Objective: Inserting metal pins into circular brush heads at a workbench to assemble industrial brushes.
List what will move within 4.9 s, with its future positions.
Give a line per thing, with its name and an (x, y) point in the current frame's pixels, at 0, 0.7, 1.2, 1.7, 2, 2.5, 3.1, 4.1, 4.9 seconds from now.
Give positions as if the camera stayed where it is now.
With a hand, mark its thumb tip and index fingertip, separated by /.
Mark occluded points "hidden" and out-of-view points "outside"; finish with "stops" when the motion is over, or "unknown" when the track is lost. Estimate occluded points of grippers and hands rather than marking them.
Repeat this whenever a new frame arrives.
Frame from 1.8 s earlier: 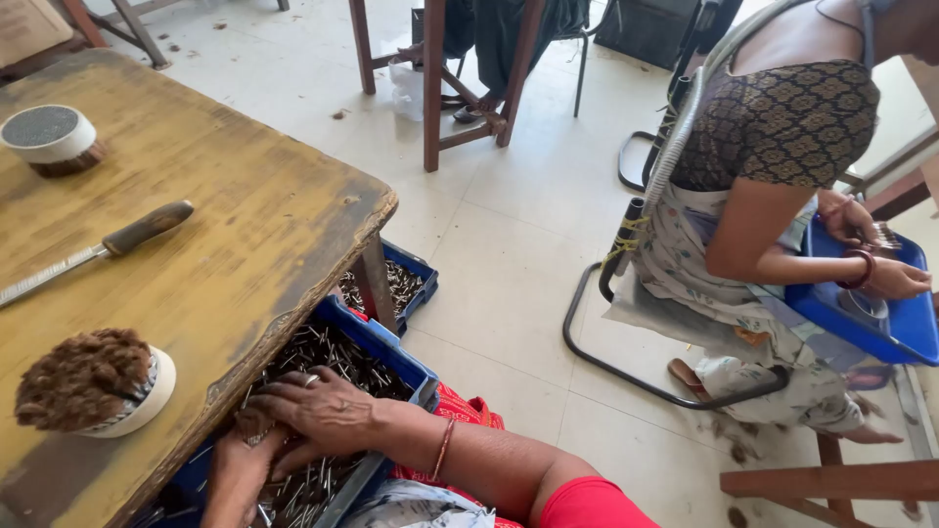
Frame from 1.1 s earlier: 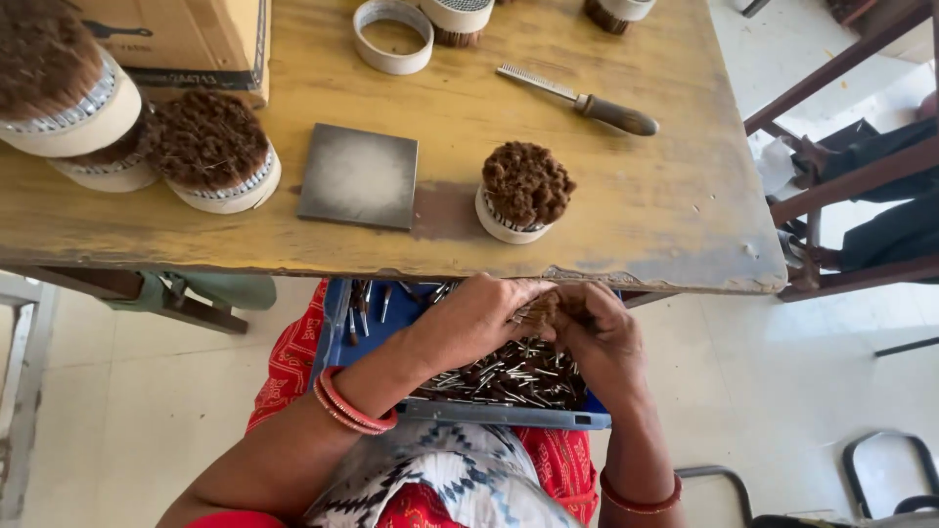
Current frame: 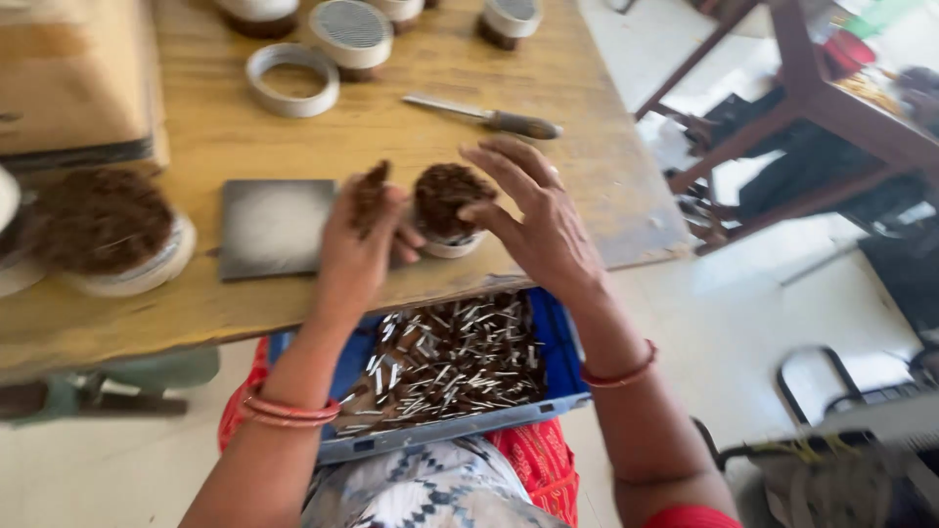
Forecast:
round brush head with brown bristles in a white ring: (452, 208) (452, 208) (452, 203) (444, 209) (445, 210) (447, 220) (451, 212) (447, 209) (424, 225)
left hand: (397, 197)/(397, 193) (459, 237)/(406, 155) (473, 264)/(416, 133) (477, 267)/(428, 135) (482, 267)/(426, 131) (475, 267)/(409, 140) (476, 273)/(417, 137) (485, 227)/(464, 200) (422, 164)/(445, 177)
right hand: (465, 213)/(468, 149) (414, 264)/(399, 243) (490, 256)/(479, 250) (471, 239)/(462, 230) (474, 232)/(462, 227) (431, 284)/(454, 153) (466, 239)/(489, 128) (512, 201)/(520, 177) (494, 249)/(503, 234)

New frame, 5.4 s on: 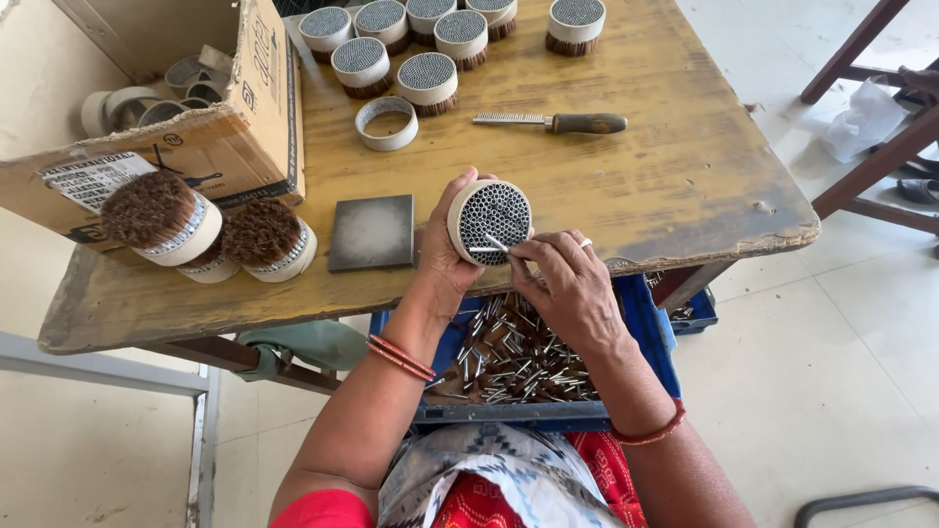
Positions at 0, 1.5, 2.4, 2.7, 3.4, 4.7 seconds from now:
round brush head with brown bristles in a white ring: (490, 221) (495, 193) stops
bunch of metal pins with brown bristles: hidden (576, 328) (557, 313) (565, 307) (549, 303) (550, 320)
left hand: (465, 169)/(484, 175) (573, 359)/(570, 336) (577, 334)/(584, 320) (584, 319)/(576, 321) (571, 321)/(568, 309) (556, 285)/(567, 301)
right hand: (514, 267)/(519, 247) (583, 320)/(588, 292) (571, 316)/(566, 306) (569, 311)/(573, 307) (570, 306)/(572, 302) (576, 314)/(568, 301)

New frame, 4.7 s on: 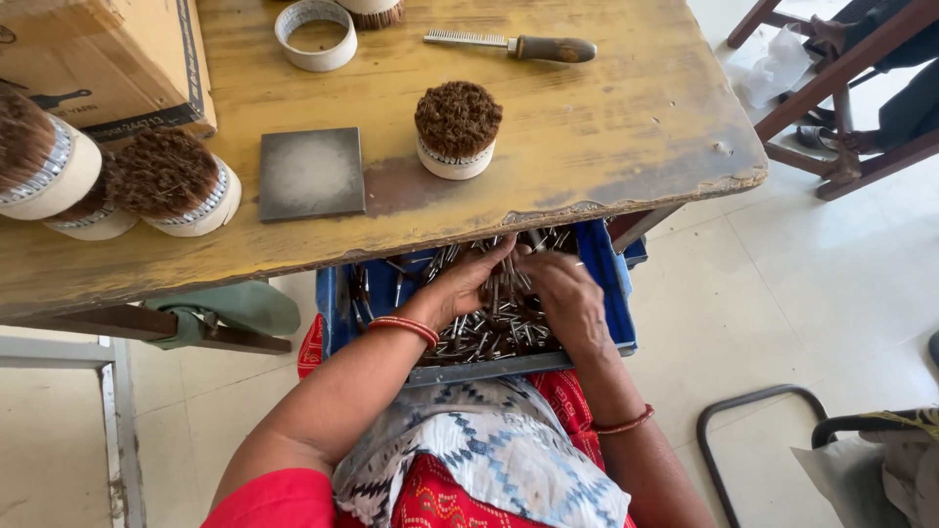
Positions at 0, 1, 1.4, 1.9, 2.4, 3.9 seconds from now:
bunch of metal pins with brown bristles: (506, 276) (502, 294) (496, 271) (524, 269) (509, 285) (518, 278)
left hand: (511, 238)/(522, 255) (529, 288)/(538, 273) (510, 243)/(523, 251) (534, 281)/(533, 258) (526, 269)/(531, 266) (534, 264)/(545, 268)
right hand: (536, 270)/(529, 256) (485, 307)/(491, 244) (497, 308)/(484, 291) (518, 276)/(525, 251) (529, 277)/(526, 265) (542, 265)/(543, 258)

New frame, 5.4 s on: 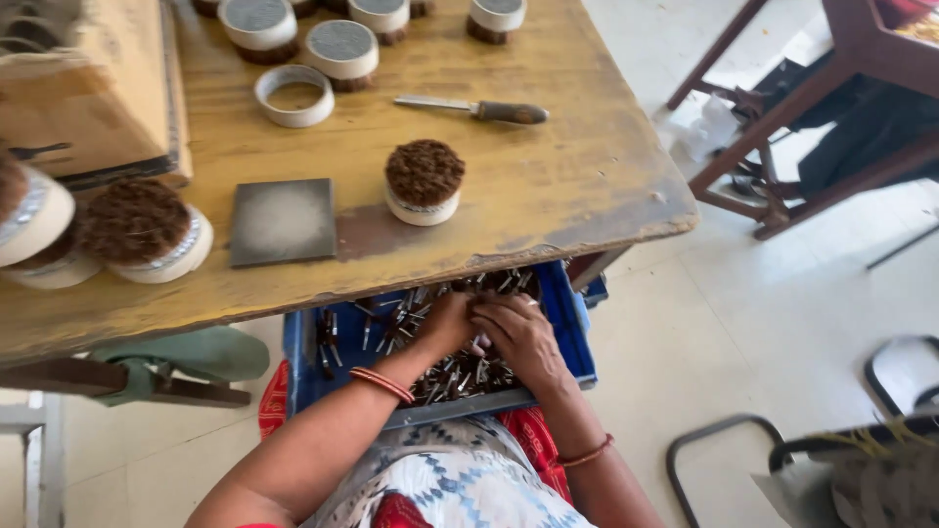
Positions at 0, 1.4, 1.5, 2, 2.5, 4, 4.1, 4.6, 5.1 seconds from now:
bunch of metal pins with brown bristles: (477, 312) (488, 309) (474, 294) (480, 305) (486, 316) (526, 187) stops
left hand: (488, 319)/(494, 314) (503, 328)/(509, 290) (497, 312)/(499, 292) (491, 334)/(495, 326) (478, 348)/(487, 291) (475, 214)/(446, 110) (454, 230)/(406, 107) (452, 237)/(433, 104) (449, 228)/(426, 110)
right hand: (482, 320)/(480, 303) (507, 298)/(504, 299) (520, 289)/(521, 286) (475, 351)/(469, 292) (482, 341)/(489, 304) (497, 315)/(499, 303) (489, 317)/(490, 308) (442, 201)/(435, 189) (459, 223)/(437, 196)

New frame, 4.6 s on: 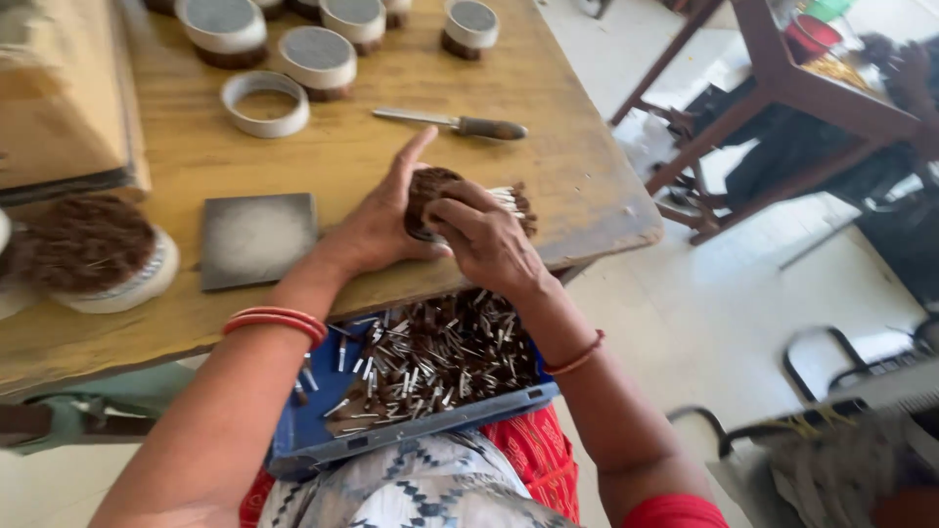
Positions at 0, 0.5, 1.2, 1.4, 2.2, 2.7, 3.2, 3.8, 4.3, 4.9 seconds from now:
left hand: (448, 259)/(428, 129) (442, 249)/(419, 134) (462, 256)/(440, 131) (463, 253)/(427, 125) (449, 234)/(404, 128) (453, 229)/(397, 114) (457, 223)/(402, 117) (459, 218)/(436, 141) (485, 211)/(477, 202) (456, 235)/(416, 128)
right hand: (438, 225)/(432, 213) (454, 244)/(433, 220) (462, 226)/(452, 222) (447, 196)/(446, 133) (398, 261)/(415, 164) (456, 262)/(482, 251) (521, 237)/(519, 213) (525, 223)/(527, 218) (503, 219)/(493, 192) (479, 238)/(465, 235)

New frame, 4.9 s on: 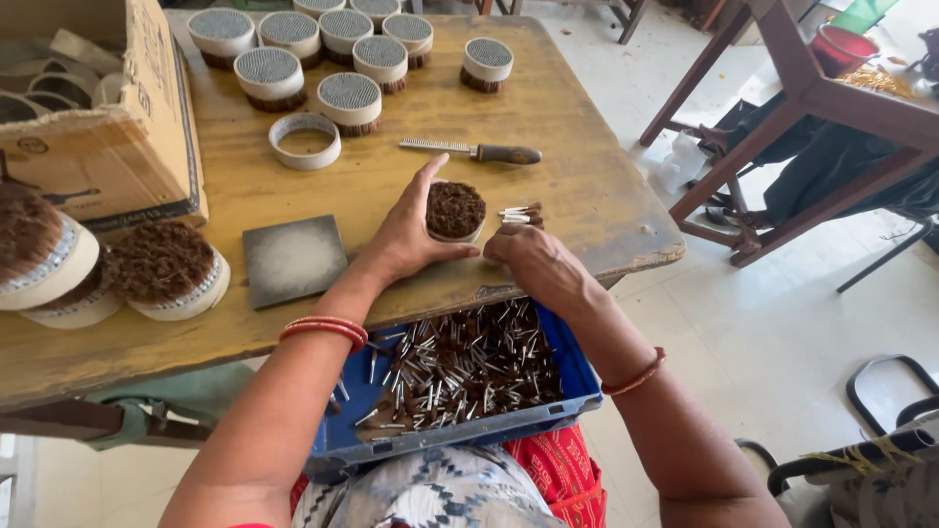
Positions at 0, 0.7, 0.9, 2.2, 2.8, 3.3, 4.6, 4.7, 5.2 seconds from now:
round brush head with brown bristles in a white ring: (455, 214) (459, 225) (452, 227) (445, 226) (453, 232) (453, 237) (441, 224) (441, 234) (440, 222)
left hand: (477, 254)/(440, 154) (479, 274)/(460, 157) (476, 278)/(458, 157) (464, 250)/(429, 150) (451, 256)/(439, 195) (434, 256)/(420, 201) (434, 253)/(420, 195) (431, 263)/(421, 191) (427, 261)/(423, 171)
right hand: (501, 256)/(487, 254) (484, 242)/(467, 242) (468, 257)/(458, 246) (429, 257)/(448, 168) (457, 272)/(457, 194) (462, 271)/(476, 193) (452, 254)/(456, 194) (441, 268)/(439, 208) (447, 263)/(445, 186)

